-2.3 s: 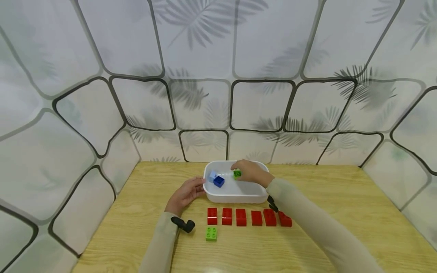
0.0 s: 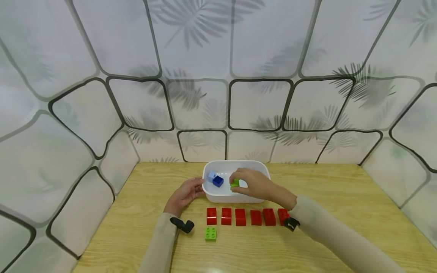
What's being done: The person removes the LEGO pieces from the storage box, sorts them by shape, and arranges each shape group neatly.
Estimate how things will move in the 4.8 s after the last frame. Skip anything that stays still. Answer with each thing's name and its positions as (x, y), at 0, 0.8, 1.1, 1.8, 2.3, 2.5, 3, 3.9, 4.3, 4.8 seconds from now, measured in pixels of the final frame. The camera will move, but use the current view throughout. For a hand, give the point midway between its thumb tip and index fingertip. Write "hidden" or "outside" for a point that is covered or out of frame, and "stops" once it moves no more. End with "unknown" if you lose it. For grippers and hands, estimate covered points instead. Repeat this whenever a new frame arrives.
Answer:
lime green square brick: (235, 184) (232, 217) (230, 223) (227, 234) stops
right hand: (231, 188) (231, 218) (229, 225) (226, 236) (229, 236) (230, 236) (230, 238) (229, 237) (227, 232) (222, 204)

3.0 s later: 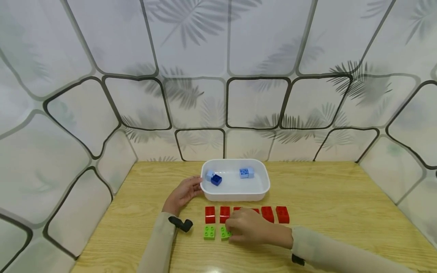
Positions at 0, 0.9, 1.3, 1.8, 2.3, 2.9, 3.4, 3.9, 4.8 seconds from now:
right hand: (228, 236) (228, 236) (226, 230) (221, 203) (219, 181) (215, 179) stops

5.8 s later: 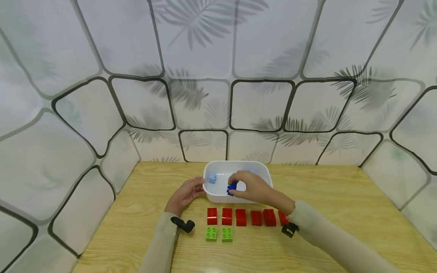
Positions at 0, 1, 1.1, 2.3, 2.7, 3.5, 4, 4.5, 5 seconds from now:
dark blue square brick: (232, 188) (244, 227) (244, 229) (241, 234) stops
right hand: (229, 190) (243, 229) (243, 230) (242, 237) (244, 238) (238, 230) (233, 200) (219, 178) (215, 175)

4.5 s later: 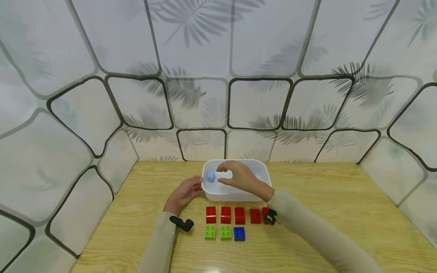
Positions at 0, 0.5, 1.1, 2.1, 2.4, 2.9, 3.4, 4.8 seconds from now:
light blue square brick: (211, 177) (211, 177) (211, 177) (211, 177) (213, 176) (218, 177) (225, 183) (250, 222)
right hand: (218, 177) (213, 174) (211, 174) (212, 177) (213, 176) (218, 177) (225, 184) (247, 221)

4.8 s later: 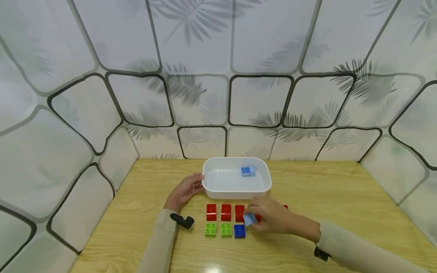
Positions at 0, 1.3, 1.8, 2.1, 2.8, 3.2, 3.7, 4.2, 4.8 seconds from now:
light blue square brick: (250, 219) (255, 228) stops
right hand: (247, 219) (251, 228) (249, 229) (250, 229) (249, 228) (248, 212) (250, 182) (252, 173) (251, 169)

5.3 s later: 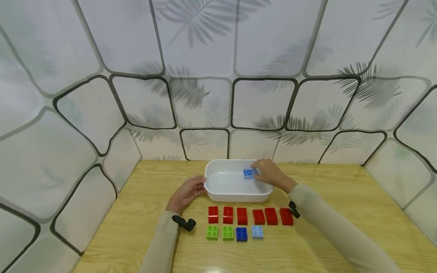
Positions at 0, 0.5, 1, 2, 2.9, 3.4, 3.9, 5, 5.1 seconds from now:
light blue square brick: (255, 173) (256, 174) (254, 177) (249, 181) (254, 188) (258, 189) (255, 185) stops
right hand: (252, 171) (252, 173) (254, 177) (247, 179) (252, 187) (255, 188) (255, 189) (254, 185) (254, 185)

